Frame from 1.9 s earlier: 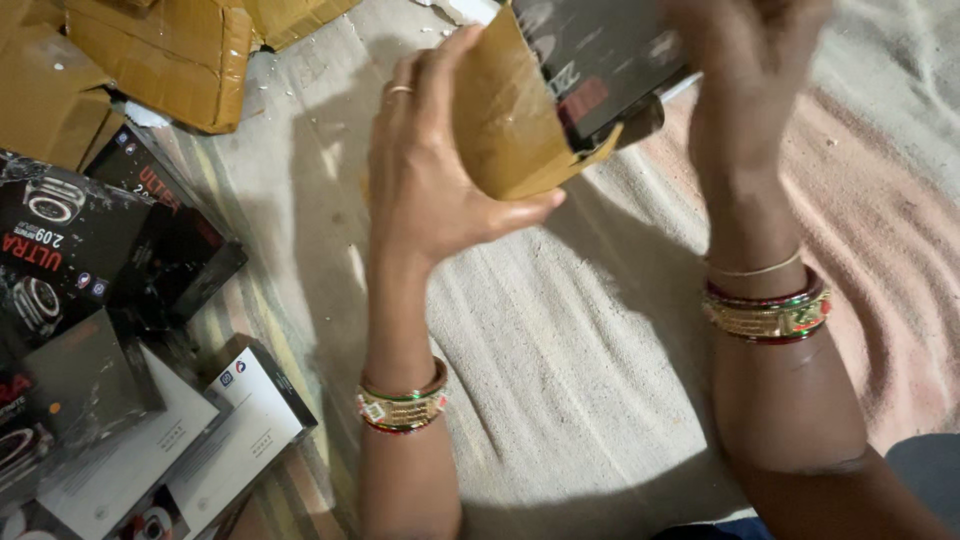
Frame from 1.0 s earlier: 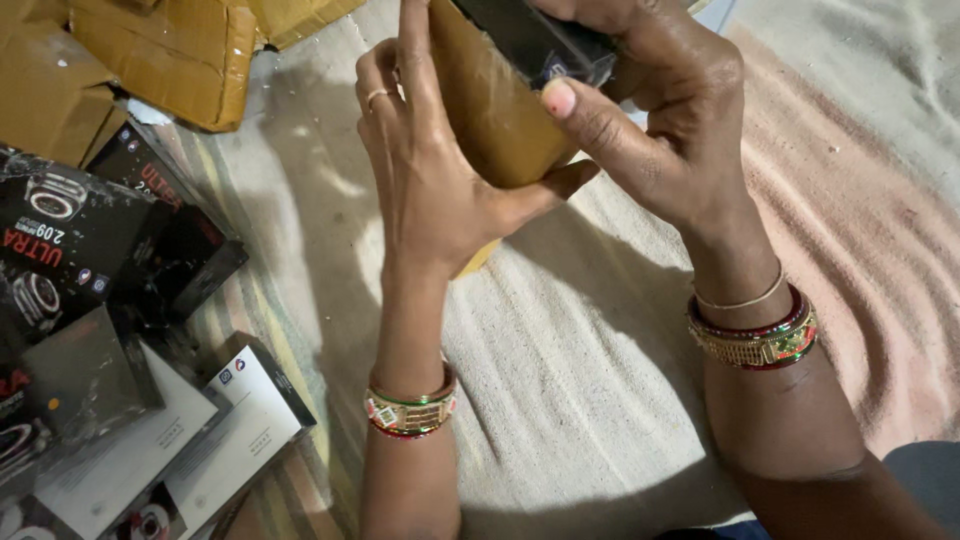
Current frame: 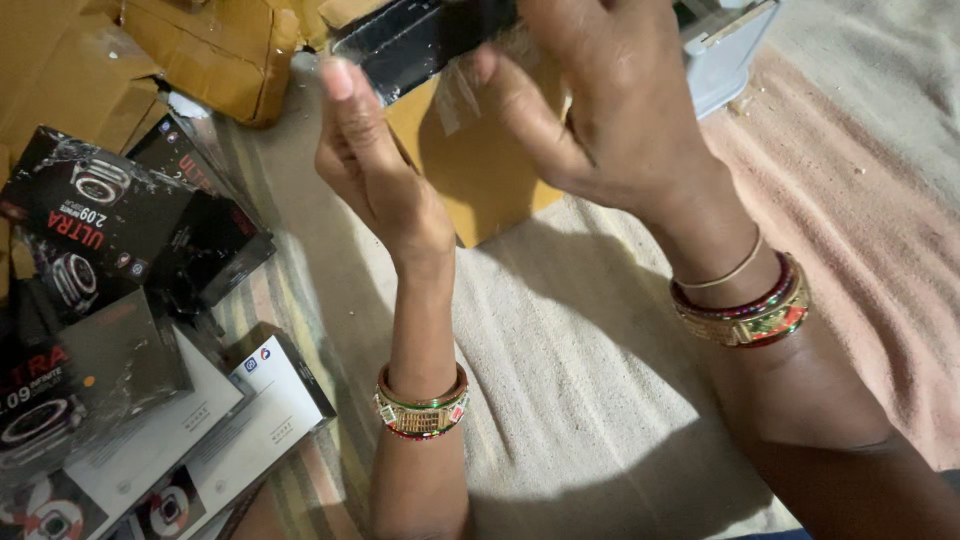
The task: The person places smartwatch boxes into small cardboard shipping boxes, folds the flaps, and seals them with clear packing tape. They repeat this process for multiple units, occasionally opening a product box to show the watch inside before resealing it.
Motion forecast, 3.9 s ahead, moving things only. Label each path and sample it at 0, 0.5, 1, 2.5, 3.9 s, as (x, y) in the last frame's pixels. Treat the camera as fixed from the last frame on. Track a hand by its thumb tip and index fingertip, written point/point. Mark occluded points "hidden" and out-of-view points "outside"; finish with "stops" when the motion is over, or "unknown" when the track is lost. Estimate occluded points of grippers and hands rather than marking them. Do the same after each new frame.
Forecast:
black smartwatch box: (420, 42) (417, 71) (443, 87) (475, 87) hidden
small brown cardboard shipping box: (480, 158) (469, 172) (485, 170) (484, 135) (499, 138)
left hand: (342, 83)/(392, 141) (303, 73)/(386, 101) (327, 95)/(388, 174) (352, 111)/(350, 64) (428, 93)/(400, 61)
right hand: (514, 66)/(513, 27) (484, 97)/(468, 42) (492, 91)/(476, 45) unknown

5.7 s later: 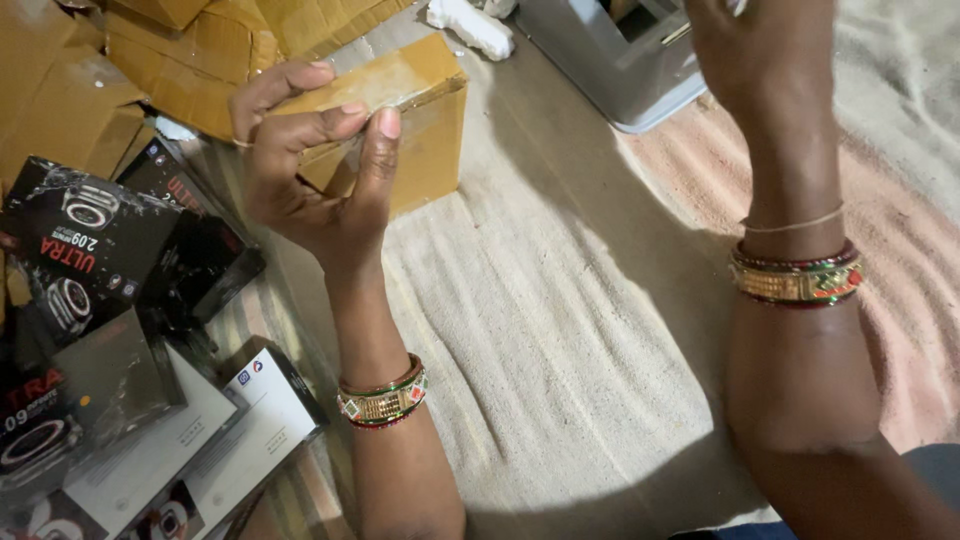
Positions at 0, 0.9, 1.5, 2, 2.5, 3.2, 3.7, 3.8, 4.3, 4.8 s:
small brown cardboard shipping box: (393, 127) (386, 134) (391, 133) (398, 130) (394, 126) (413, 133) (419, 124) (409, 127) (402, 134) (414, 124)
strip of clear packing tape: hidden hidden (686, 37) (724, 39) (684, 48) (444, 117) (443, 85) (428, 90) (429, 112) (434, 103)
left hand: (395, 110)/(353, 122) (383, 113)/(345, 127) (383, 111)/(343, 123) (390, 114)/(352, 118) (382, 126)/(358, 111) (443, 148)/(419, 106) (423, 92)/(393, 107) (394, 85)/(372, 107) (408, 109)/(363, 92) (442, 150)/(380, 89)
right hand: outside outside (708, 26)/(710, 35) (741, 35)/(745, 47) (699, 49)/(703, 45) (461, 118)/(472, 100) (480, 79)/(528, 67) (475, 73)/(513, 57) (432, 140)/(423, 80) (446, 119)/(439, 87)

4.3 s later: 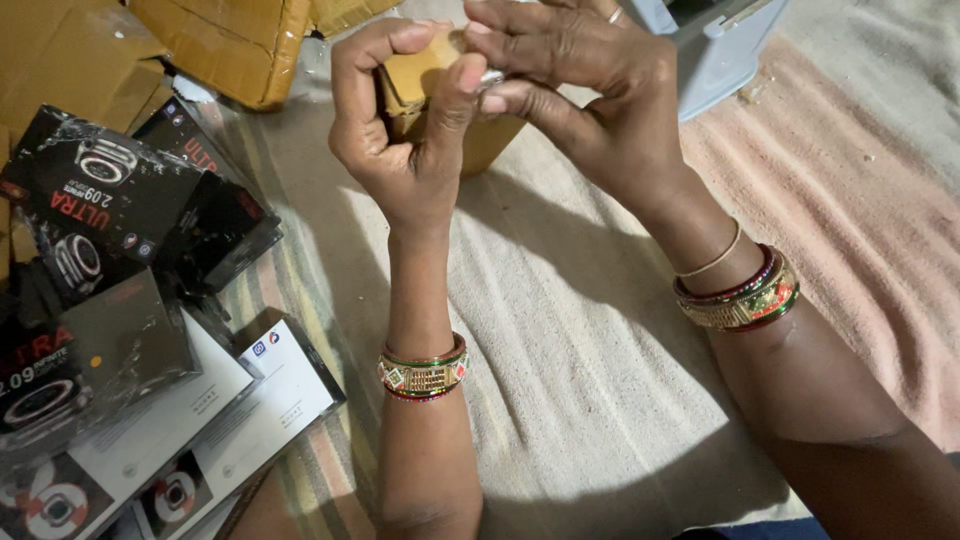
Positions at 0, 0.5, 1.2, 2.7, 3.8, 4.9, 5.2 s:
small brown cardboard shipping box: (458, 98) (465, 89) (477, 147) (440, 124) (475, 133) (291, 85) hidden
left hand: (470, 70)/(421, 47) (491, 120)/(427, 49) (394, 149)/(391, 82) (311, 106)/(343, 105) (410, 115)/(379, 146) (203, 131)/(210, 111) outside
right hand: (487, 106)/(486, 40) (503, 84)/(500, 49) (565, 118)/(577, 84) (513, 80)/(538, 45) (448, 213)/(467, 114) (534, 78)/(557, 36) (525, 91)/(556, 37)

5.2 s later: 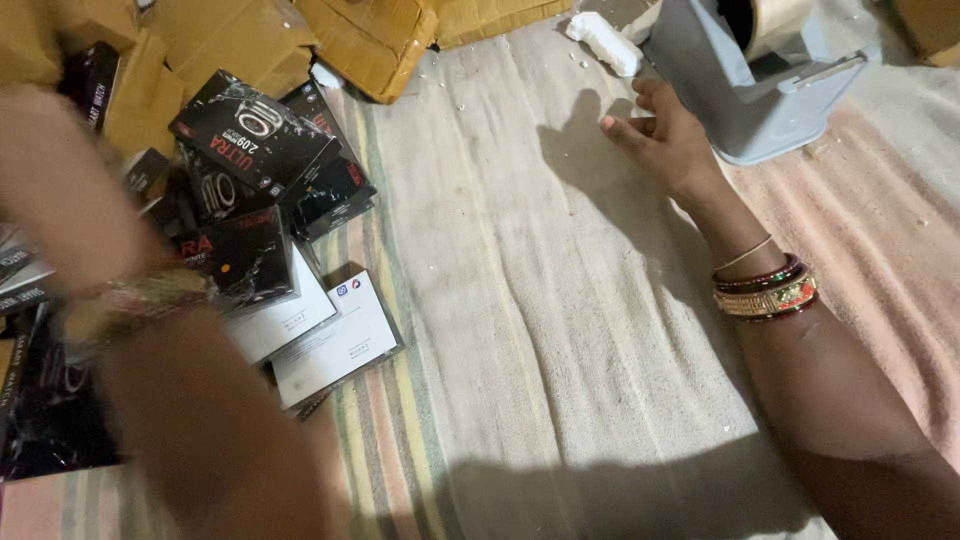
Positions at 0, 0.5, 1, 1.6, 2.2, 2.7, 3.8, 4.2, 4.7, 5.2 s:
small brown cardboard shipping box: hidden hidden hidden outside (550, 53) stops
black ULTRA smartwatch box (lid): (252, 135) (252, 135) (252, 135) (250, 133) (247, 131) (319, 71) (556, 227) (555, 159) (541, 161) (570, 184)
left hand: (52, 45)/(67, 39) (246, 127)/(257, 114) (321, 51)/(260, 6) outside (339, 138)/(216, 137) (362, 93)/(290, 67) (523, 224)/(509, 173) (476, 163)/(442, 162) (502, 155)/(466, 137) (539, 164)/(504, 156)
right hand: (607, 119)/(639, 82) (596, 159)/(602, 123) (593, 170)/(597, 135) (591, 172)/(597, 138) (589, 182)/(593, 143) (596, 169)/(591, 139) (628, 269)/(584, 165) (598, 224)/(602, 138) (567, 214)/(591, 122) (578, 185)/(598, 160)

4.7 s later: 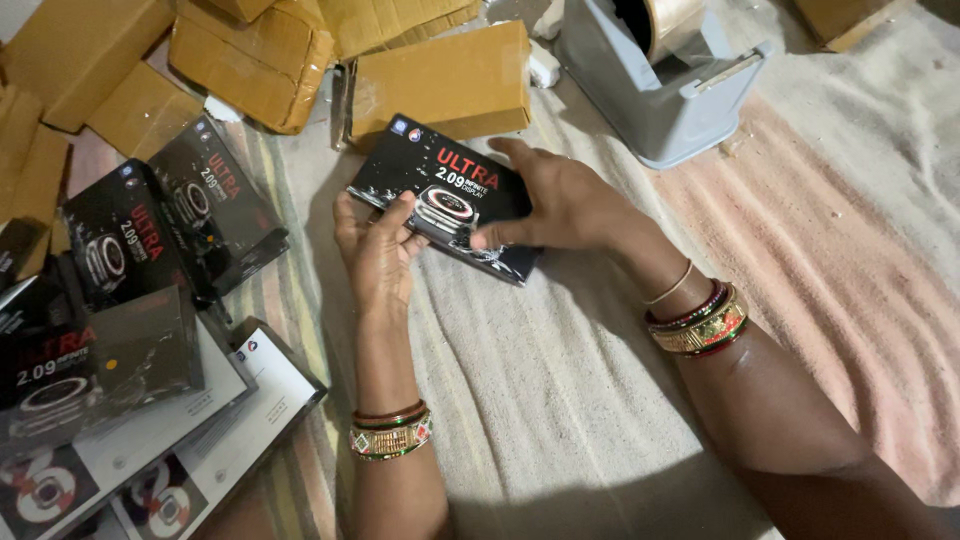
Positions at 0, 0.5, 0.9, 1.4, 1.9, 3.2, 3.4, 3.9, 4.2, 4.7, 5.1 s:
black ULTRA smartwatch box (lid): (447, 198) (486, 215) (486, 211) (479, 214) (498, 229) (439, 183) (443, 184) (454, 167) (476, 135) (521, 110) (524, 124)
white inner watch tray: hidden hidden hidden hidden hidden hidden hidden (442, 184) (437, 193) (412, 201) (444, 195)
long orange ribbed watch strap: hidden hidden hidden hidden hidden hidden hidden hidden (420, 141) (447, 157) (468, 170)
left hand: (409, 193)/(372, 175) (452, 197)/(420, 186) (446, 199)/(399, 187) (442, 199)/(400, 190) (421, 202)/(401, 226) (362, 193)/(374, 164) (415, 187)/(389, 148) (445, 187)/(454, 161) (406, 183)/(436, 156) (437, 184)/(375, 152) (488, 187)/(354, 165)
right hand: (481, 253)/(500, 146) (495, 217)/(517, 182) (502, 196)/(508, 166) (511, 200)/(519, 163) (550, 261)/(568, 200) (472, 236)/(481, 163) (476, 211)/(479, 170) (484, 190)/(482, 162) (497, 156)/(481, 149) (523, 188)/(556, 100) (537, 170)/(549, 107)

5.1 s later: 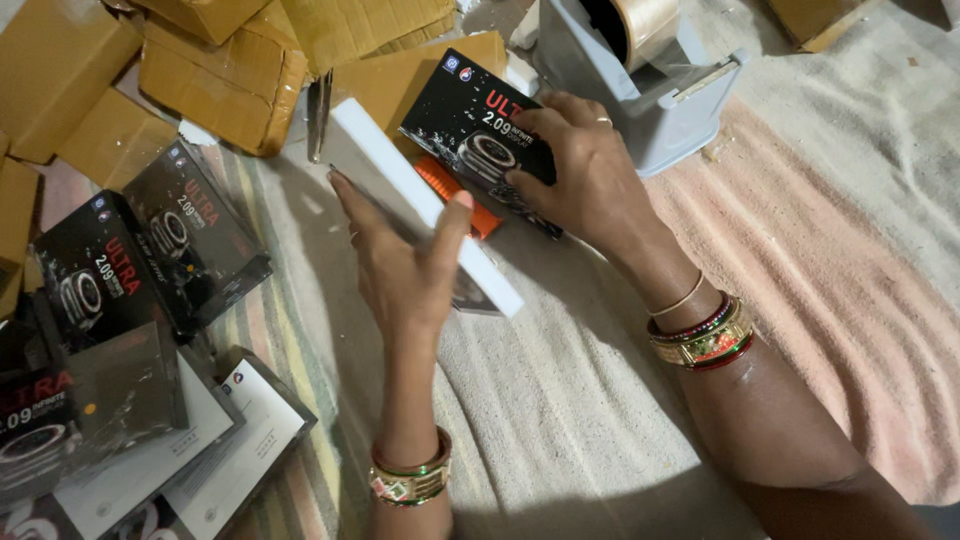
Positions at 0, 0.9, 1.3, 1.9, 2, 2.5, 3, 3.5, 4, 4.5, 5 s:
white inner watch tray: (420, 210) (342, 243) (349, 234) (357, 231) (356, 231) (350, 231) (292, 249) (310, 234) (365, 226) (387, 221) (300, 236)
smartwatch body: hidden (481, 264) (501, 186) (470, 224) (451, 236) (439, 259) (377, 250) (402, 245) (451, 255) (473, 264) (386, 239)
long orange ribbed watch strap: (450, 192) (450, 192) (450, 192) (450, 192) (450, 192) (450, 192) (450, 192) (448, 204) (414, 158) (373, 209) (288, 219)
left hand: (464, 201)/(326, 185) (302, 248)/(330, 175) (300, 235)/(331, 169) (309, 236)/(330, 162) (309, 237)/(329, 161) (301, 244)/(331, 165) (233, 277)/(255, 187) (258, 258)/(280, 176) (320, 237)/(342, 172) (350, 231)/(380, 156) (247, 261)/(264, 182)
right hand: (513, 180)/(520, 116) (472, 291)/(471, 221) (504, 161)/(479, 169) (461, 199)/(459, 197) (449, 216)/(455, 207) (434, 237)/(456, 232) (478, 207)/(480, 193) (487, 231)/(482, 212) (498, 167)/(495, 162) (457, 216)/(449, 200) (468, 256)/(464, 218)

